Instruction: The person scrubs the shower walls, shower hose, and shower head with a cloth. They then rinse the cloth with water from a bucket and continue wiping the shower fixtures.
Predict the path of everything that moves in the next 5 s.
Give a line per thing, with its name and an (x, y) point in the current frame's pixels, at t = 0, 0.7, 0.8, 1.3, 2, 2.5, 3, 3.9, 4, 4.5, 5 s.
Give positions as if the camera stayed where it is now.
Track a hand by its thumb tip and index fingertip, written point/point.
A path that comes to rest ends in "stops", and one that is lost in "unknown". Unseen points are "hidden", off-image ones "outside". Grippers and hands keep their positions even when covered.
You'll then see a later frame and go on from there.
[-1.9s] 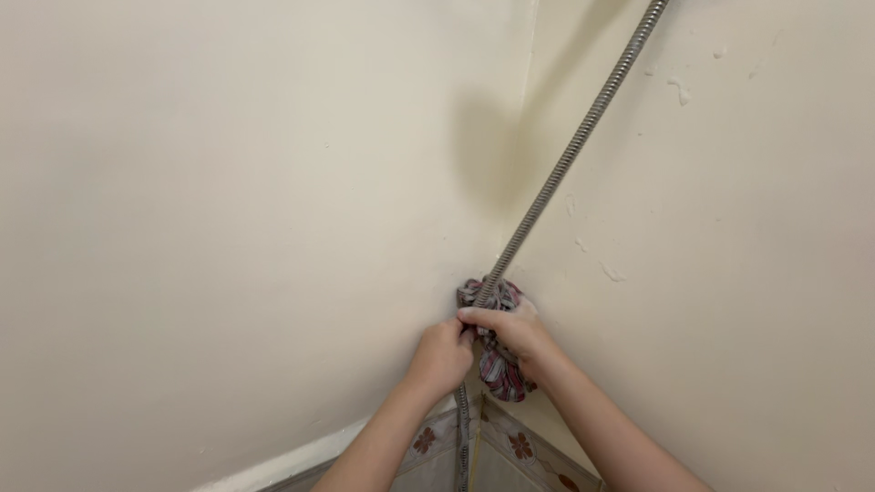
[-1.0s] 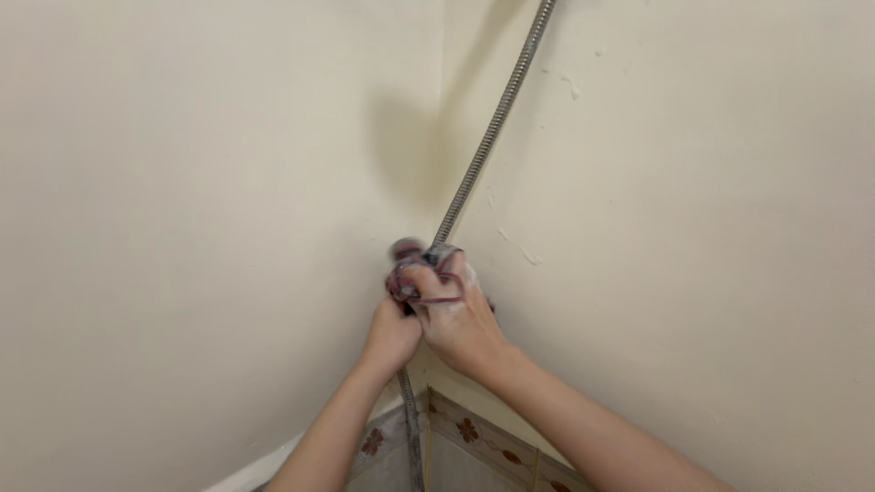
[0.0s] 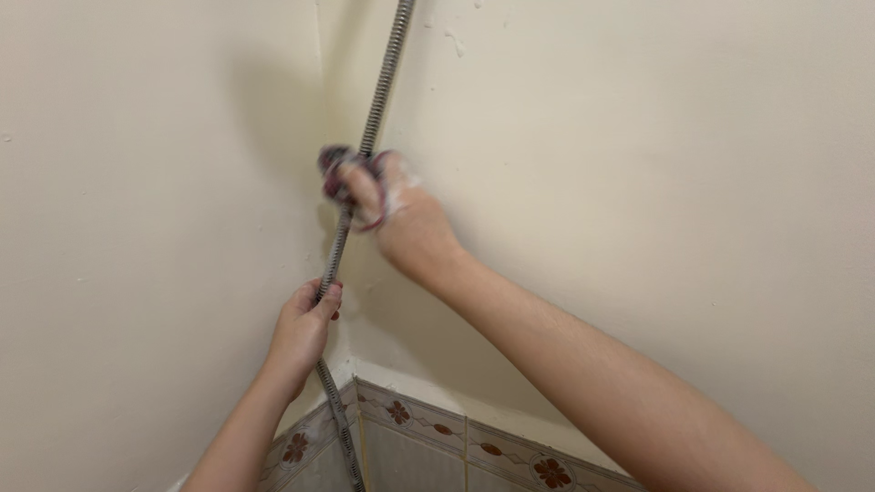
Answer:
gray and red striped cloth: (353, 180) (356, 186) (356, 192) (329, 248) (299, 170) (336, 240) (326, 233) (335, 173) (357, 176) (349, 27) (353, 5)
flexible metal shower hose: (342, 235) (348, 230) (347, 232) (340, 225) (305, 214) (311, 211) (320, 204) (310, 135) (330, 127) (342, 129) (348, 108)
left hand: (335, 287)/(338, 289) (334, 309)/(329, 298) (334, 305)/(328, 295) (336, 281)/(338, 290) (306, 234)/(328, 247) (299, 238)/(323, 250) (312, 240)/(332, 269) (301, 159)/(325, 197) (313, 160)/(338, 194) (330, 146)/(358, 175) (334, 131)/(363, 163)
right hand: (352, 208)/(336, 180) (362, 207)/(364, 199) (365, 215)/(345, 192) (350, 242)/(324, 220) (304, 175)/(302, 136) (340, 185)/(327, 192) (324, 159)/(303, 187) (298, 86)/(302, 100) (332, 110)/(344, 118) (348, 69)/(316, 24) (360, 46)/outside

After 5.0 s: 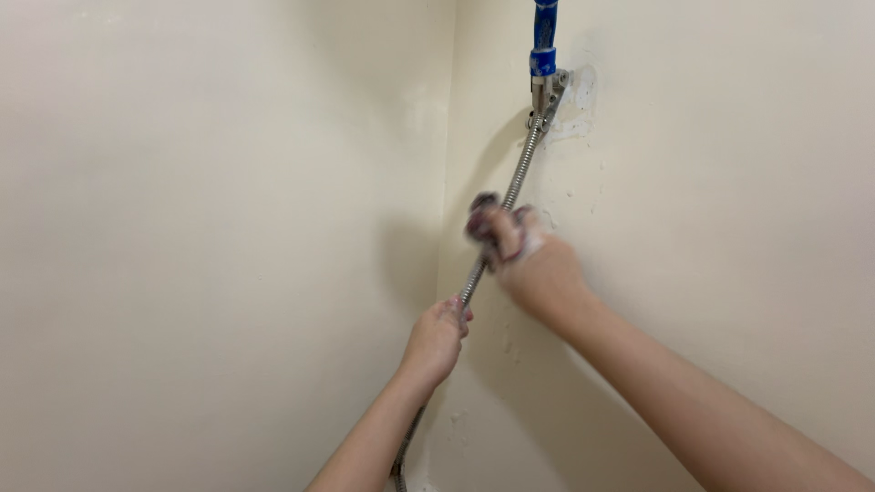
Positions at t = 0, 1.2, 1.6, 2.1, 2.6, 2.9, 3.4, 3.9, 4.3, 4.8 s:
gray and red striped cloth: (492, 227) (479, 132) (497, 115) (475, 201) (447, 352) (434, 378) (424, 461) (399, 455) (399, 459) (390, 483)
flexible metal shower hose: (470, 284) (428, 242) (422, 240) (438, 263) (433, 332) (420, 374) (398, 404) (390, 425) (386, 445) (386, 450)
left hand: (454, 296)/(468, 322) (414, 236)/(426, 264) (405, 238)/(416, 268) (423, 274)/(437, 306) (410, 390)/(421, 421) (399, 436)/(397, 431) outside outside outside outside
right hand: (491, 249)/(489, 215) (468, 135)/(483, 102) (473, 129)/(491, 98) (501, 163)/(472, 173) (463, 313)/(430, 326) (450, 333)/(419, 336) (421, 414)/(422, 411) (381, 460)/(407, 433) (379, 465)/(392, 441) (376, 485)/(397, 458)

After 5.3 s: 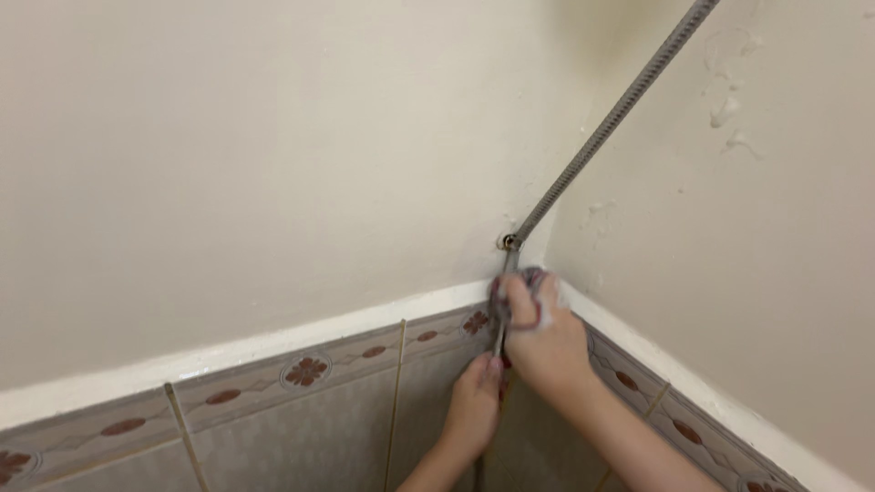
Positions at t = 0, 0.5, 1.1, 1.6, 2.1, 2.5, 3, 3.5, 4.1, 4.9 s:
gray and red striped cloth: (520, 295) (520, 272) (508, 384) (479, 472) outside (498, 491) outside outside outside outside
flexible metal shower hose: (514, 246) (507, 243) (513, 246) (511, 268) (503, 303) (497, 313) (479, 324) (458, 345) (457, 355) (453, 371)
left hand: (495, 360)/(509, 364) (490, 359)/(506, 370) (489, 388)/(502, 420) (439, 419)/(450, 419) (507, 411)/(484, 400) (490, 439)/(486, 450) (461, 466)/(448, 474) (459, 480)/outside outside outside
right hand: (511, 298)/(500, 276) (517, 290)/(513, 260) (482, 369)/(491, 356) (499, 455)/(468, 428) (471, 486)/(478, 432) outside/(484, 449) outside outside outside outside

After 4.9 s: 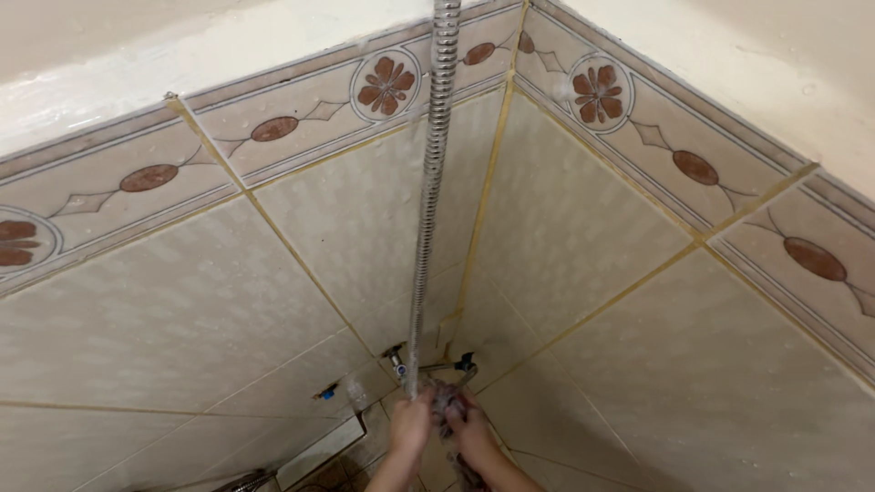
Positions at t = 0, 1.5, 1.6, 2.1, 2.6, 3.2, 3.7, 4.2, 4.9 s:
gray and red striped cloth: (451, 410) (461, 426) (461, 426) (464, 408) (489, 408) (469, 380) (475, 428) (453, 393) (450, 425)
flexible metal shower hose: (428, 212) (437, 226) (438, 230) (430, 245) (436, 256) (438, 256) (456, 265) (489, 274) (489, 274)
left hand: (429, 387)/(434, 413) (440, 392)/(433, 426) (440, 391)/(438, 419) (441, 389)/(434, 415) (452, 402)/(454, 420) (459, 400)/(452, 424) (472, 404)/(468, 386) (421, 427)/(424, 420) (426, 399)/(426, 402)
right hand: (451, 402)/(449, 390) (453, 415)/(458, 392) (454, 417)/(460, 391) (455, 403)/(463, 385) (489, 386)/(488, 381) (488, 357)/(474, 369) (492, 394)/(470, 401) (429, 396)/(450, 391) (434, 407)/(451, 392)

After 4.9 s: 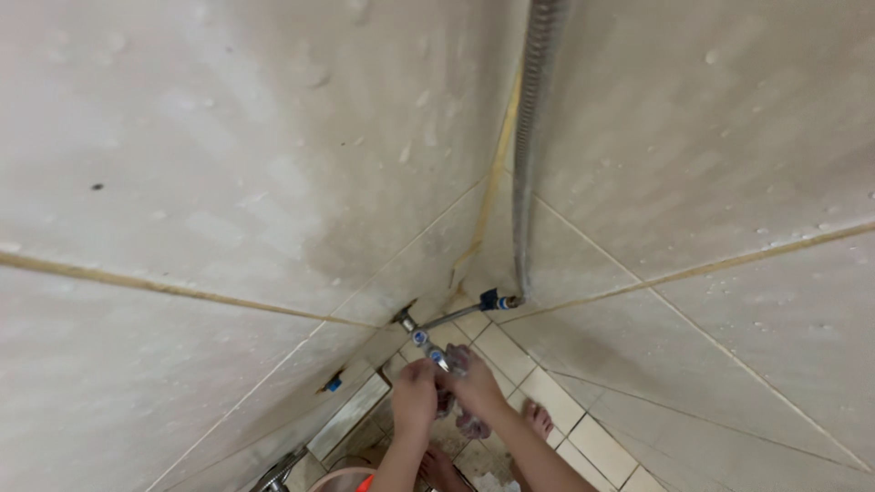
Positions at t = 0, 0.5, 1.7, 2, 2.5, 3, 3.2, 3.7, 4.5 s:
gray and red striped cloth: (462, 388) (448, 355) (447, 351) (438, 378) (452, 361) (443, 366) (445, 386) (464, 343) (454, 354)
left hand: (426, 364)/(426, 365) (445, 360)/(435, 371) (415, 388)/(425, 369) (416, 360)/(419, 365) (421, 348)/(423, 368) (437, 361)/(416, 362) (438, 363)/(417, 364) (414, 386)/(417, 386) (406, 367)/(424, 364)
right hand: (439, 372)/(455, 347) (440, 333)/(435, 338) (452, 373)/(442, 351) (435, 388)/(442, 372) (438, 376)/(456, 344) (427, 320)/(419, 340) (422, 333)/(418, 349) (424, 358)/(426, 347) (426, 360)/(434, 349)

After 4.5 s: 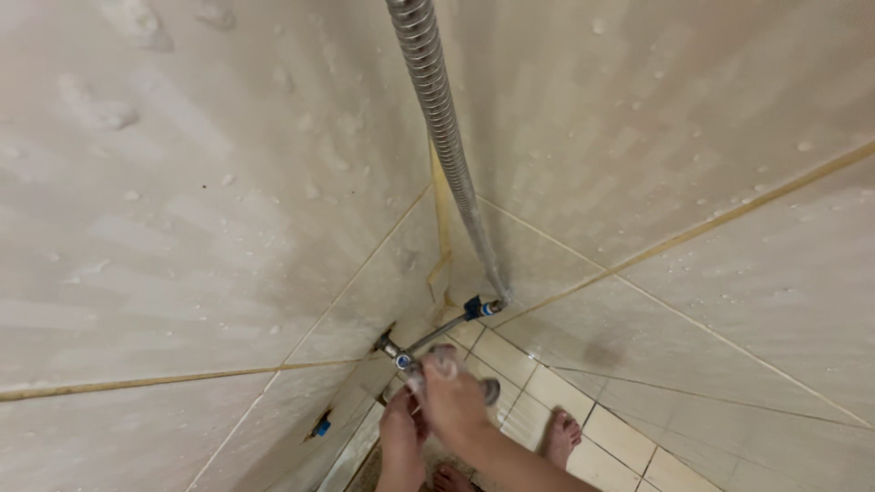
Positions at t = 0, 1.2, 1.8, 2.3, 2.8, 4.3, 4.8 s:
gray and red striped cloth: (448, 372) (439, 366) (422, 363) (430, 352) (446, 349) (411, 404) (411, 364)
left hand: (404, 392)/(422, 385) (406, 386)/(396, 381) (397, 384)/(394, 378) (395, 406)/(410, 399) (393, 409)/(401, 403) (399, 395)/(408, 394) (401, 355)/(386, 350)
right hand: (420, 383)/(427, 369) (422, 378)/(426, 370) (415, 364)/(424, 350) (399, 390)/(399, 380) (429, 350)/(434, 339) (413, 420)/(420, 373) (473, 394)/(472, 360)

